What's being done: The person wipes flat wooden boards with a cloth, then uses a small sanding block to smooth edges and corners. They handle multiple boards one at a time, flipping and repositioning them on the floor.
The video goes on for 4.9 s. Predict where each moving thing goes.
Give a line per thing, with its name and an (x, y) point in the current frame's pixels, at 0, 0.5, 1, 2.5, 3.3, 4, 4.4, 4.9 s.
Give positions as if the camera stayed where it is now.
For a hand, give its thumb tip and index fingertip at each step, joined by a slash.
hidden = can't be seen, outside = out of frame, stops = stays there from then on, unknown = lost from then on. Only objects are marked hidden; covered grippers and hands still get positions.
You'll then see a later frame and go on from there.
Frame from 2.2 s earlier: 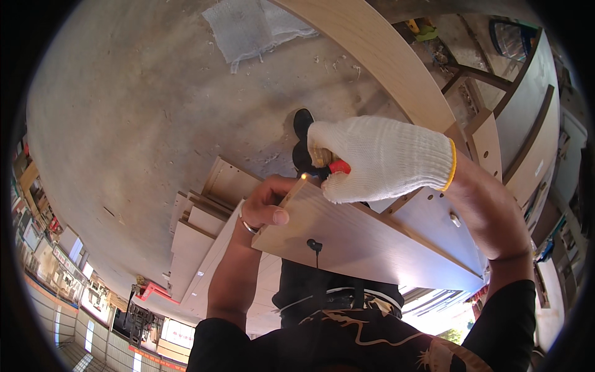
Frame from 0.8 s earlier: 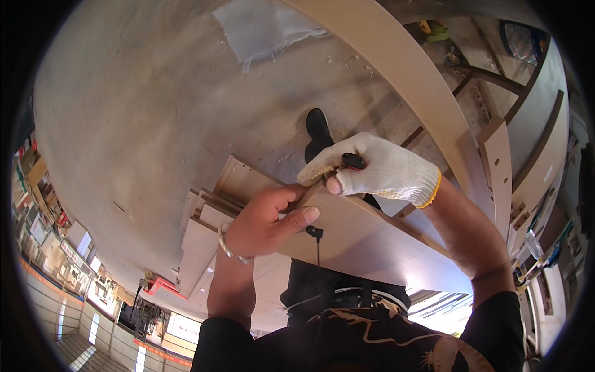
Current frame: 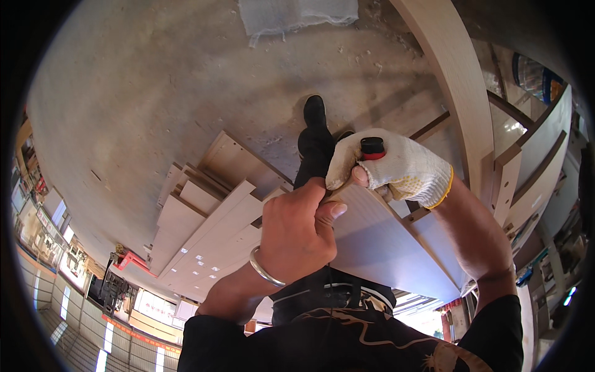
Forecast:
long wide wooden board: (390, 246) (384, 251) (376, 255) (351, 259) (352, 241) (371, 234) (356, 227) (367, 237)
red and black lighter: (372, 150) (369, 149) (376, 159) (359, 153) (377, 164) (373, 144) (389, 115) (399, 228)
left hand: (334, 203)/(322, 207) (332, 204)/(318, 208) (350, 210)/(318, 211) (339, 183)/(317, 183) (365, 195)/(332, 168) (351, 160)/(329, 176) (339, 175)/(333, 149) (355, 200)/(363, 181)
right hand: (351, 180)/(335, 181) (348, 176)/(334, 184) (347, 172)/(329, 182) (335, 164)/(330, 179) (356, 186)/(348, 184) (359, 153)/(367, 162) (362, 118)/(354, 138) (384, 212)/(382, 187)

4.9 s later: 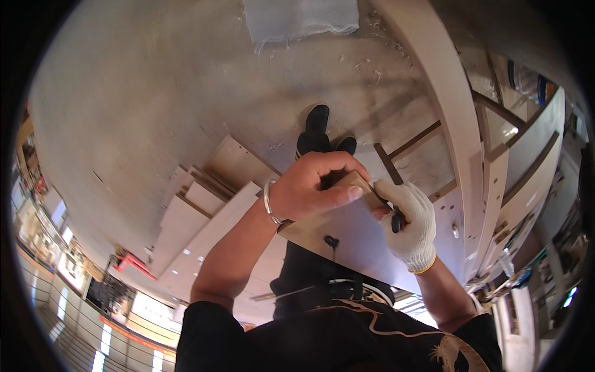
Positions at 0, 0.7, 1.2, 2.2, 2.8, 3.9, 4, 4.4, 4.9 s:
long wide wooden board: (367, 237) (385, 174) stops
red and black lighter: (397, 221) (374, 251) (256, 275) hidden (279, 248) hidden hidden hidden hidden
dirty white cloth: hidden hidden (487, 310) (478, 287) (478, 282) (288, 326) (328, 289) (424, 284) (420, 299)
left hand: (357, 196)/(364, 180) (308, 221)/(310, 193) (261, 275)/(261, 273) (282, 238)/(279, 230) (276, 255)/(278, 245) (358, 241)/(352, 231) (355, 249)/(351, 238) (318, 242)/(318, 232) (398, 262)/(422, 256)
right hand: (383, 208)/(381, 185) (366, 251)/(407, 208) (358, 286)/(371, 269) (473, 267)/(473, 272) (477, 275)/(482, 271) (304, 259)/(293, 247) (342, 259)/(339, 250) (410, 279)/(417, 275) (403, 286)/(406, 281)

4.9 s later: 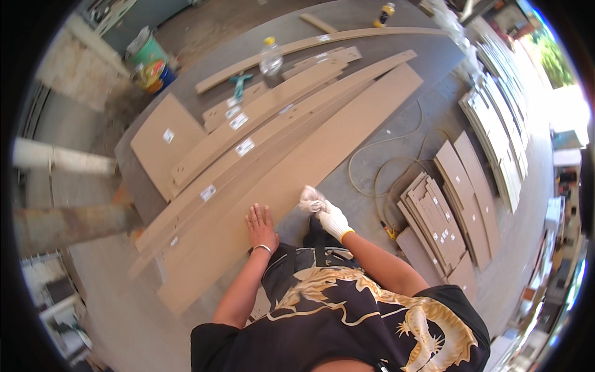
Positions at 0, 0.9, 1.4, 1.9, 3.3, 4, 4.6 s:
long wide wooden board: (284, 191) (284, 191) (284, 191) (304, 203) (298, 203) (298, 203) (353, 153)
dirty white cloth: (311, 199) (352, 127) (407, 77) (410, 71) (370, 53) stops
small edge-finishing tool: hidden hidden hidden hidden (173, 264) (372, 103) hidden
left hand: (274, 233)/(265, 208) (265, 230)/(263, 206) (355, 136)/(338, 118) (360, 113)/(349, 107) (183, 265)/(175, 259) (385, 105)/(380, 100) (385, 96)/(379, 92)
right hand: (320, 212)/(319, 206) (346, 149)/(345, 142) (402, 90)/(402, 83) (408, 81)/(410, 77) (354, 134)/(338, 126) (375, 102)/(365, 111) (422, 93)/(418, 86)

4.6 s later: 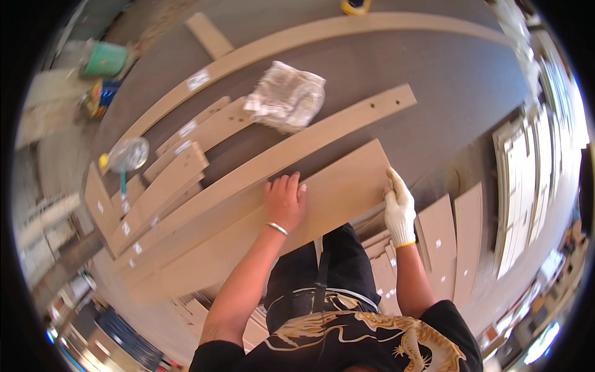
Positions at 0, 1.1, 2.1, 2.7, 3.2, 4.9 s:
long wide wooden board: (265, 228) (317, 244) (331, 247) stops
small edge-finishing tool: hidden (383, 159) (382, 151) (383, 152) (386, 153) (399, 152)
left hand: (302, 187)/(297, 175) (371, 145)/(374, 141) (371, 147)/(374, 143) (373, 145)/(375, 140) (372, 145)/(375, 141) (372, 149)/(373, 145)
right hand: (390, 188)/(390, 168) (382, 169)/(386, 152) (387, 159)/(385, 144) (386, 157)/(385, 145) (388, 159)/(388, 148) (387, 151)/(383, 146)

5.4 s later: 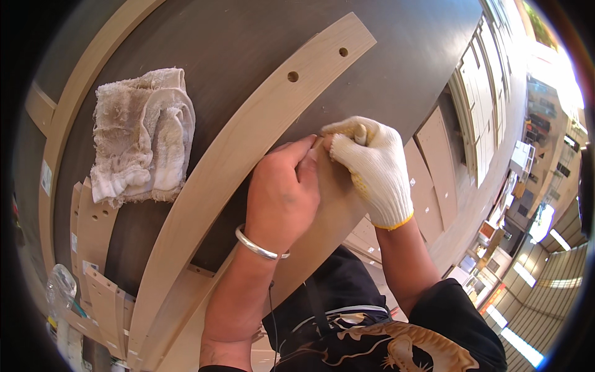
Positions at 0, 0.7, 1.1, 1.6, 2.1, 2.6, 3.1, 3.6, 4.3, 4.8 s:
long wide wooden board: (297, 260) (296, 269) (302, 262) (295, 266) (299, 258) (292, 244) (277, 244) (266, 261) (268, 285) (291, 269)
small edge-finishing tool: (359, 135) (367, 140) (364, 131) (371, 141) (368, 148) (393, 156) (381, 199) (378, 208) hidden hidden
left hand: (312, 151)/(311, 139) (313, 151)/(312, 137) (317, 151)/(316, 137) (316, 151)/(314, 135) (311, 152)/(309, 139) (314, 150)/(306, 133) (284, 129)/(282, 132) (259, 243)/(232, 232) (275, 245)/(245, 241) (301, 227)/(270, 223)
right hand: (331, 143)/(325, 136) (348, 149)/(341, 143) (348, 142)/(349, 141) (347, 149)/(338, 144) (339, 151)/(334, 147) (401, 141)/(386, 136) (388, 193)/(375, 188) (387, 207)/(363, 191) (368, 146)/(361, 135) (385, 125)/(374, 125)

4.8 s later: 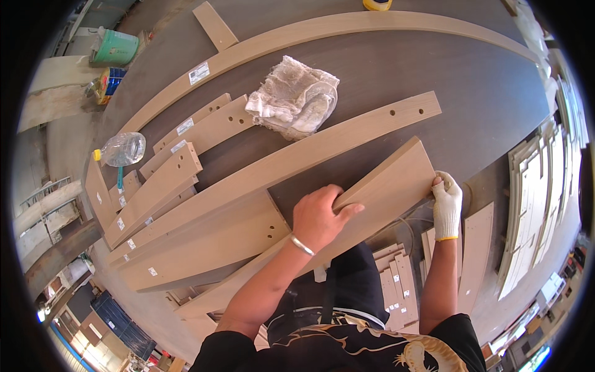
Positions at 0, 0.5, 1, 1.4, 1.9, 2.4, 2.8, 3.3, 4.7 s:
long wide wooden board: (325, 249) (309, 254) (321, 253) (320, 271) (248, 251) (285, 238) (277, 198) stops
small edge-finishing tool: hidden hidden hidden hidden hidden hidden (437, 215) (435, 202) (436, 191)
left hand: (357, 208)/(339, 197) (232, 294)/(218, 286) (226, 296)/(219, 289) (212, 317)/(207, 310) (186, 287)/(183, 280) (207, 283)/(197, 263) (195, 275)/(177, 246) (260, 240)/(258, 212) (425, 175)/(433, 172)
right hand: (436, 175)/(430, 174) (443, 176)/(436, 175) (444, 178)/(437, 175) (470, 175)/(464, 162) (463, 168)/(456, 149) (467, 194)/(458, 185) (445, 210)/(436, 203) (433, 204)/(433, 199) (435, 194)/(436, 184)

